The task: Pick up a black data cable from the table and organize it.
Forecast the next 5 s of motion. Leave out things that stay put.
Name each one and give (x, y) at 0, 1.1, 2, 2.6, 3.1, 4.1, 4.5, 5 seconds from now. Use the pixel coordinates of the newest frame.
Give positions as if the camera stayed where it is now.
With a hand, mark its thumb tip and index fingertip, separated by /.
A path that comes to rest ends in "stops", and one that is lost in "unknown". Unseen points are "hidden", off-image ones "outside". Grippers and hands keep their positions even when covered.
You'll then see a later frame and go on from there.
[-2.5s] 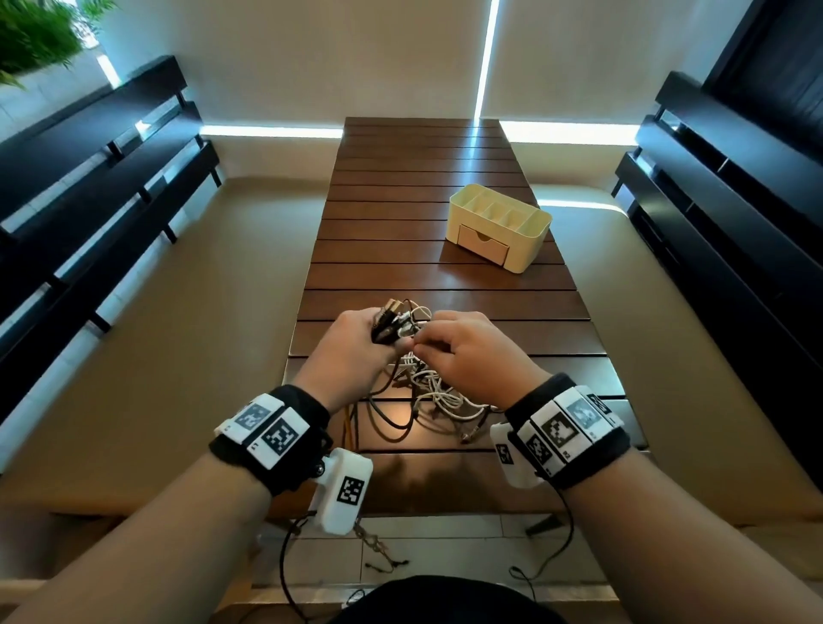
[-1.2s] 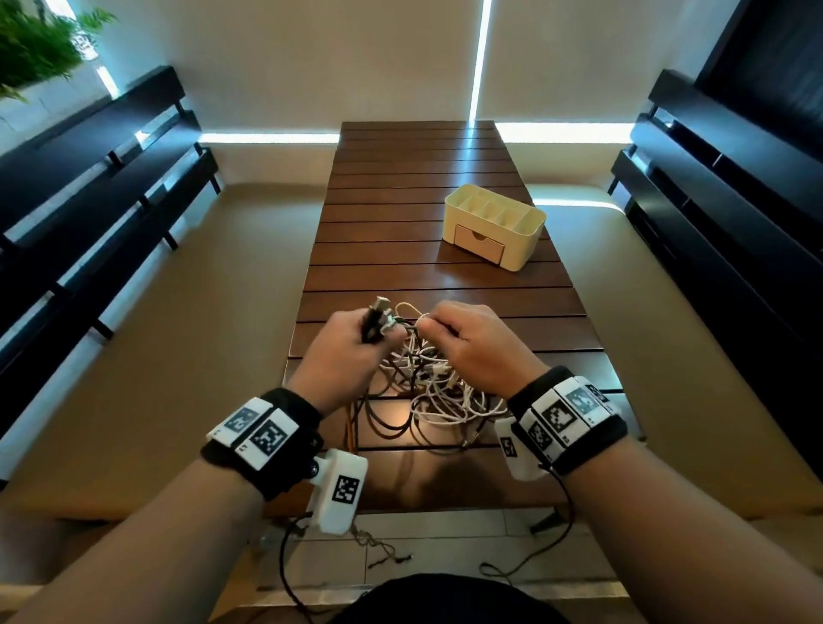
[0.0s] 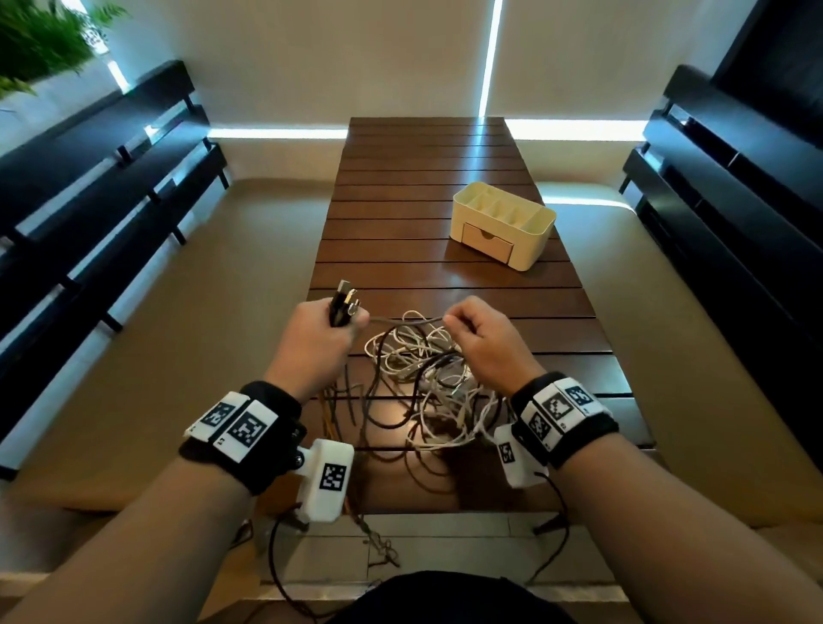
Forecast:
bunch of dark USB cables: (342, 306) (391, 309) (360, 305) (386, 308) (313, 272) (368, 283) (296, 246) (398, 306)
tangle of white and black cables: (428, 382) (426, 397) (425, 385) (424, 407) (389, 390) (407, 384) (425, 384) (430, 387)
left hand: (366, 310)/(363, 326) (412, 317)/(382, 336) (388, 307)/(372, 329) (411, 314)/(397, 333) (351, 270)/(349, 290) (395, 295)/(364, 319) (332, 258)/(322, 292) (411, 317)/(407, 331)
right hand: (446, 318)/(444, 327) (456, 363)/(459, 365) (471, 347)/(463, 342) (402, 352)/(398, 341) (404, 345)/(398, 329) (392, 309)/(387, 301) (423, 335)/(427, 357) (417, 331)/(423, 338)

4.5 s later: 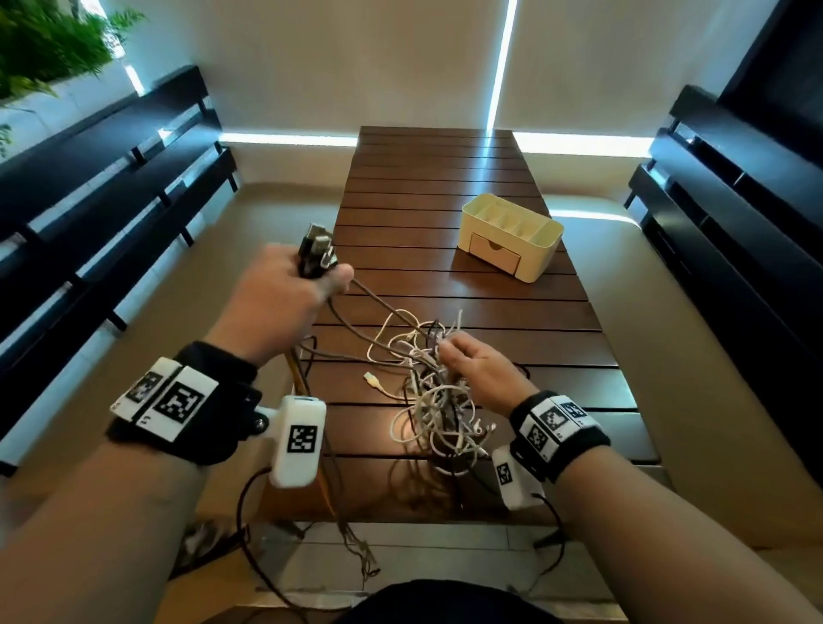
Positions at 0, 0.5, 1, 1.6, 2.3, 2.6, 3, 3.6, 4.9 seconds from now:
bunch of dark USB cables: (315, 252) (411, 314) (391, 294) (359, 289) (282, 265) (313, 306) (404, 323) (363, 282) (284, 307)
tangle of white and black cables: (435, 392) (440, 396) (431, 374) (462, 377) (438, 399) (437, 381) (434, 399) (424, 415) (427, 439)
left hand: (349, 266)/(338, 298) (424, 326)/(420, 339) (414, 304)/(385, 329) (391, 295)/(377, 318) (315, 267)/(310, 294) (333, 317)/(325, 335) (414, 337)/(400, 352) (389, 291)/(381, 311) (330, 317)/(332, 340)
right hand: (433, 344)/(437, 365) (428, 339)/(434, 347) (462, 366)/(455, 367) (513, 357)/(510, 346) (430, 346)/(436, 353) (431, 322)/(429, 327) (422, 333)/(422, 334) (454, 372)/(439, 347) (441, 430)/(439, 411)

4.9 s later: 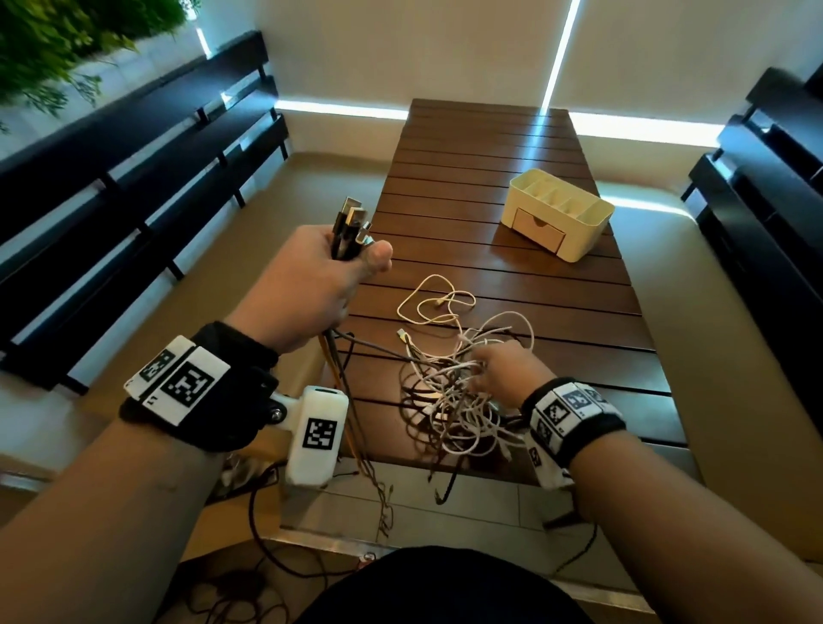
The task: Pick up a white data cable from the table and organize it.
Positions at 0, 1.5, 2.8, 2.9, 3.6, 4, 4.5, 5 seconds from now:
bunch of dark USB cables: (348, 233) (411, 252) (360, 280) (358, 275) (377, 274) (404, 278) (418, 274) (441, 274)
tangle of white and black cables: (457, 392) (469, 365) (478, 357) (477, 357) (484, 366) (483, 371) (492, 347) (504, 345)
white data cable: hidden hidden hidden hidden hidden hidden (522, 307) (547, 235)
left hand: (389, 243)/(387, 271) (449, 269)/(438, 291) (374, 276)/(383, 298) (374, 272)/(379, 293) (373, 269)/(392, 287) (402, 271)/(419, 292) (424, 287)/(434, 291) (447, 284)/(457, 289)
right hand: (471, 384)/(470, 368) (454, 273)/(452, 284) (484, 403)/(490, 371) (476, 400)/(479, 376) (517, 352)/(514, 354) (504, 359)/(501, 362) (508, 313)/(513, 316) (557, 261)/(564, 245)

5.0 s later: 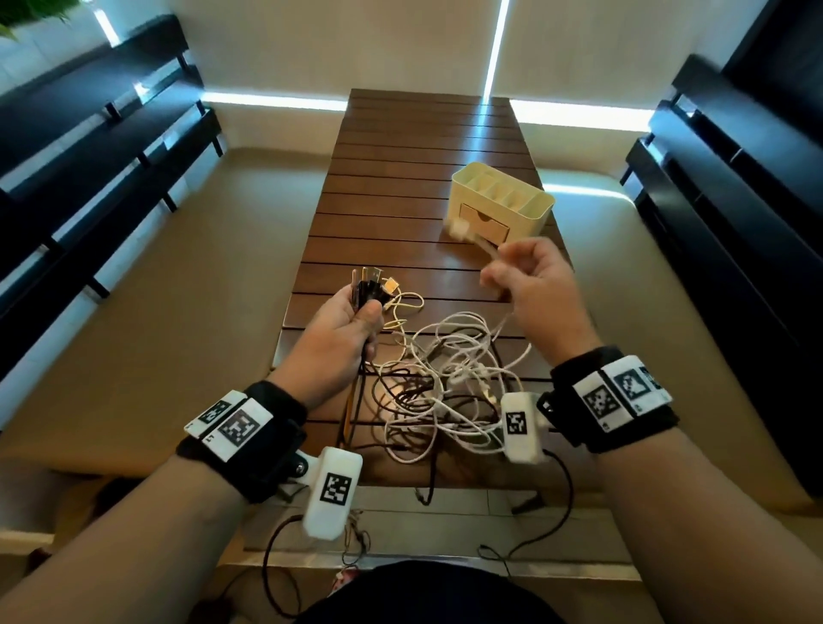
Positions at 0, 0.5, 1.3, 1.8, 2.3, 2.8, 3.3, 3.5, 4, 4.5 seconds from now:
bunch of dark USB cables: (370, 291) (368, 281) (386, 279) (355, 245) (310, 231) (397, 283) (389, 268) (361, 241) (355, 272) (395, 296)
tangle of white and black cables: (444, 382) (444, 382) (444, 382) (444, 382) (407, 391) (410, 372) (419, 369) (430, 364) (440, 321) (438, 361)
white data cable: (478, 242) (434, 282) (403, 294) (396, 315) (390, 336) (423, 293) (425, 295) (425, 277) (410, 285) (417, 317)
left hand: (378, 301)/(389, 306) (376, 292)/(388, 294) (408, 286)/(411, 289) (375, 247)/(388, 265) (336, 224)/(344, 244) (435, 308)/(417, 311) (413, 296)/(393, 306) (394, 266)/(372, 288) (378, 297)/(360, 303) (427, 320)/(415, 318)
right hand: (491, 269)/(497, 252) (452, 302)/(445, 296) (408, 309)/(400, 309) (409, 346)/(409, 360) (438, 352)/(436, 353) (429, 299)/(417, 295) (424, 318)/(426, 324) (452, 296)/(457, 309) (444, 309)/(439, 306) (420, 340)/(412, 343)

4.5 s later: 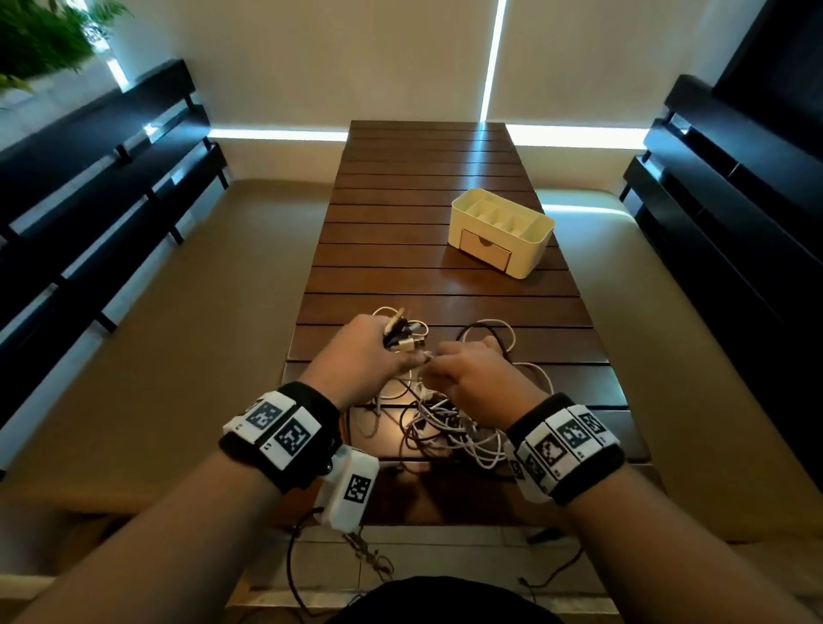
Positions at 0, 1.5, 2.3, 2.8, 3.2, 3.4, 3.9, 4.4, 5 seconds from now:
bunch of dark USB cables: (399, 332) (349, 287) (372, 279) (415, 327) (405, 316) (371, 303) (344, 300) (355, 276) (327, 326)
tangle of white and black cables: (444, 412) (442, 411) (453, 423) (445, 416) (443, 414) (443, 400) (445, 383) (422, 394) (423, 385)
white data cable: (422, 351) (402, 370) (411, 381) (440, 339) (438, 340) (416, 330) (390, 320) (402, 313) (386, 338)
left hand: (431, 356)/(419, 354) (379, 299)/(371, 320) (412, 288)/(399, 297) (425, 352)/(434, 341) (425, 329)/(421, 342) (395, 312)/(394, 326) (372, 308)/(365, 326) (387, 288)/(373, 314) (353, 338)/(354, 332)
right hand: (425, 374)/(417, 377) (445, 365)/(441, 368) (431, 376)/(428, 371) (435, 343)/(435, 333) (440, 379)/(446, 359) (467, 369)/(460, 337) (481, 384)/(504, 391) (415, 354)/(407, 343) (425, 331)/(426, 337)

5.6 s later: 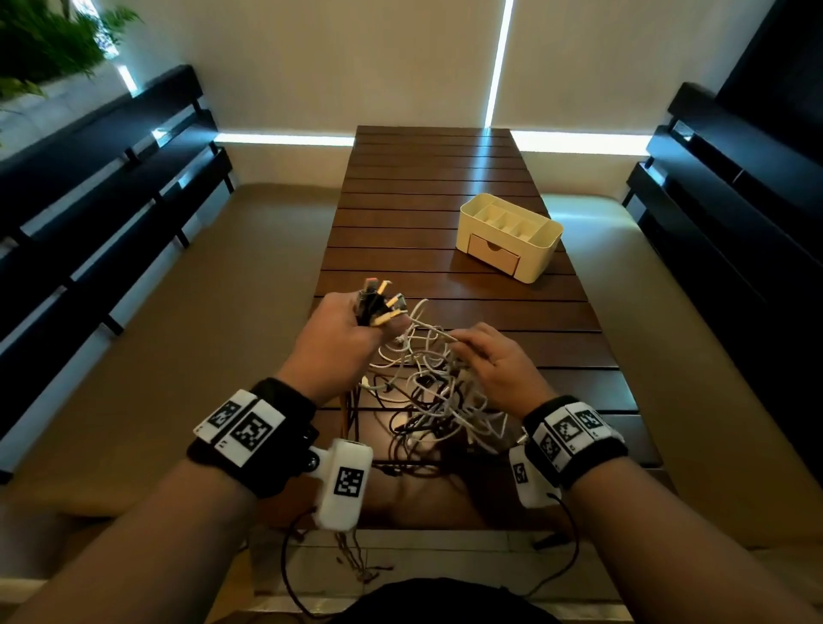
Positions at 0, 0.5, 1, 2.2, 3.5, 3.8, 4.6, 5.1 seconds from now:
bunch of dark USB cables: (377, 305) (324, 286) (289, 254) (308, 338) (298, 246) (322, 250) (274, 297) (296, 317)
tangle of white and black cables: (431, 392) (432, 387) (473, 316) (405, 385) (438, 360) (411, 369) (403, 345) (395, 312)
white data cable: (431, 327) (392, 309) (402, 253) (328, 421) (391, 284) (372, 282) (345, 300) (316, 364)
left hand: (405, 316)/(391, 337) (359, 299)/(351, 321) (333, 257)/(324, 286) (334, 361)/(320, 369) (334, 250)/(329, 277) (353, 255)/(342, 281) (306, 301)/(297, 322) (318, 325)/(294, 347)
right hand: (454, 344)/(441, 334) (460, 346)/(461, 339) (547, 229)/(535, 246) (415, 328)/(412, 335) (519, 311)/(509, 309) (442, 333)/(441, 335) (443, 292)/(441, 307) (448, 317)/(452, 310)

